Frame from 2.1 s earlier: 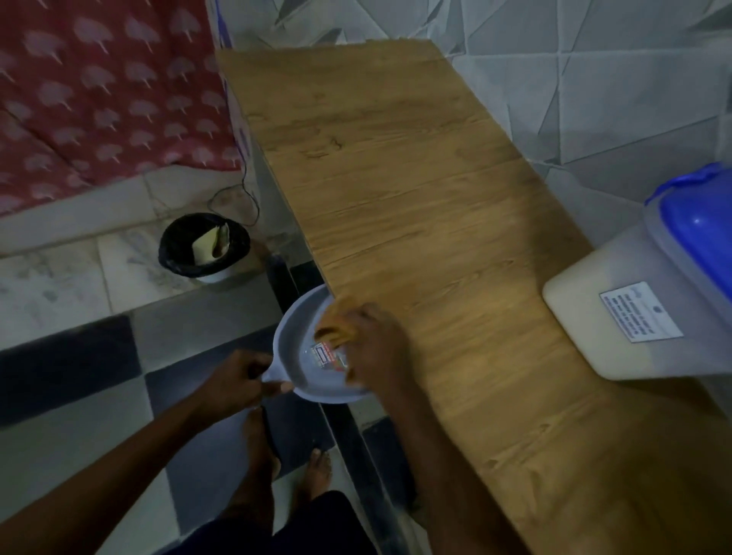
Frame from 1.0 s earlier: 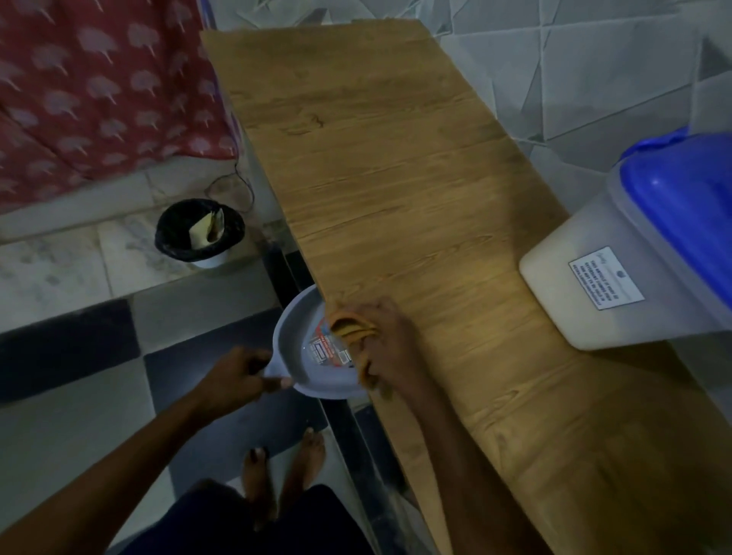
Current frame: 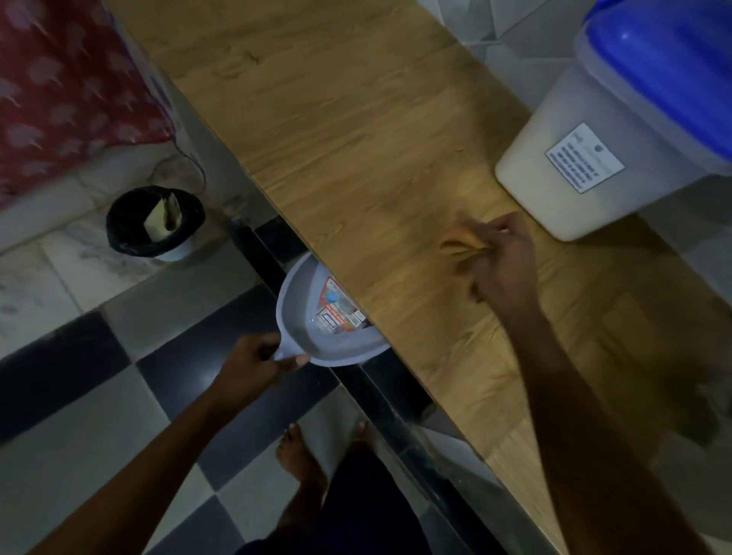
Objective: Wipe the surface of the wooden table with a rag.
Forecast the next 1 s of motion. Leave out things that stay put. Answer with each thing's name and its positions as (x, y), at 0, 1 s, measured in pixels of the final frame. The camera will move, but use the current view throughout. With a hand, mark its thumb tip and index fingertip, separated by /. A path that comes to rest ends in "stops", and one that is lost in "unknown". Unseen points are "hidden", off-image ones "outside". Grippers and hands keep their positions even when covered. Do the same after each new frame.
orange rag: (463, 240) (532, 253)
lavender plastic dustpan: (327, 312) (368, 351)
left hand: (311, 356)/(301, 359) (359, 388)/(350, 398)
right hand: (476, 254)/(461, 221) (542, 260)/(537, 237)

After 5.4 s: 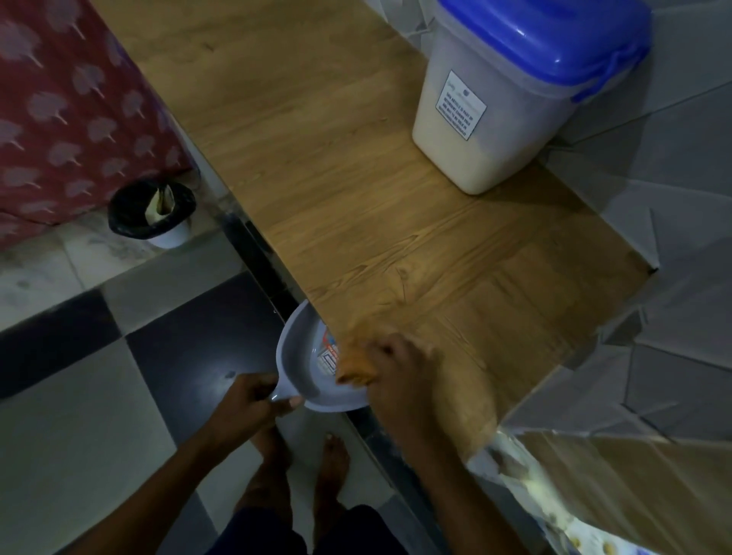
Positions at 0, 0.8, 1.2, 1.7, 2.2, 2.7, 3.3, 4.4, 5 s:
orange rag: (358, 360) (300, 369) (261, 337) (154, 262) (77, 168) (78, 107) (130, 152) hidden (147, 181)
lavender plastic dustpan: (317, 359) (287, 356) (256, 352) (146, 302) (68, 222) (59, 157) (104, 181) (117, 176) (152, 209)
left hand: (301, 400)/(302, 401) (291, 415)/(288, 417) (235, 407)/(232, 413) (107, 351)/(99, 357) (15, 254)/(16, 265) (30, 171)/(21, 175) (88, 193)/(90, 191) (95, 187)/(97, 192) (127, 222)/(121, 228)
right hand: (367, 379)/(365, 347) (293, 396)/(301, 365) (283, 343)/(272, 321) (160, 259)/(153, 243) (87, 168)/(72, 143) (83, 107)/(70, 88) (139, 139)/(135, 139) unknown

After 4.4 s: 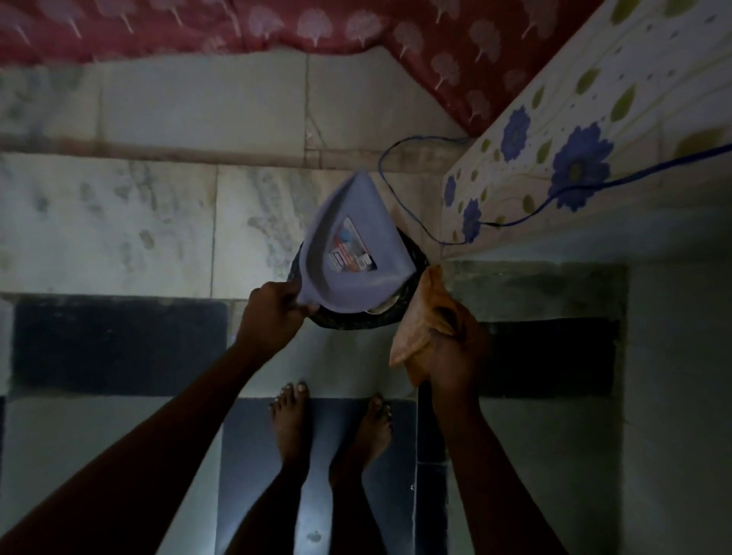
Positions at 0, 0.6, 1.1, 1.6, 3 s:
lavender plastic dustpan: (353, 247) (358, 270) stops
left hand: (312, 305)/(309, 305) (317, 306)/(304, 304) (328, 294)/(321, 291) unknown

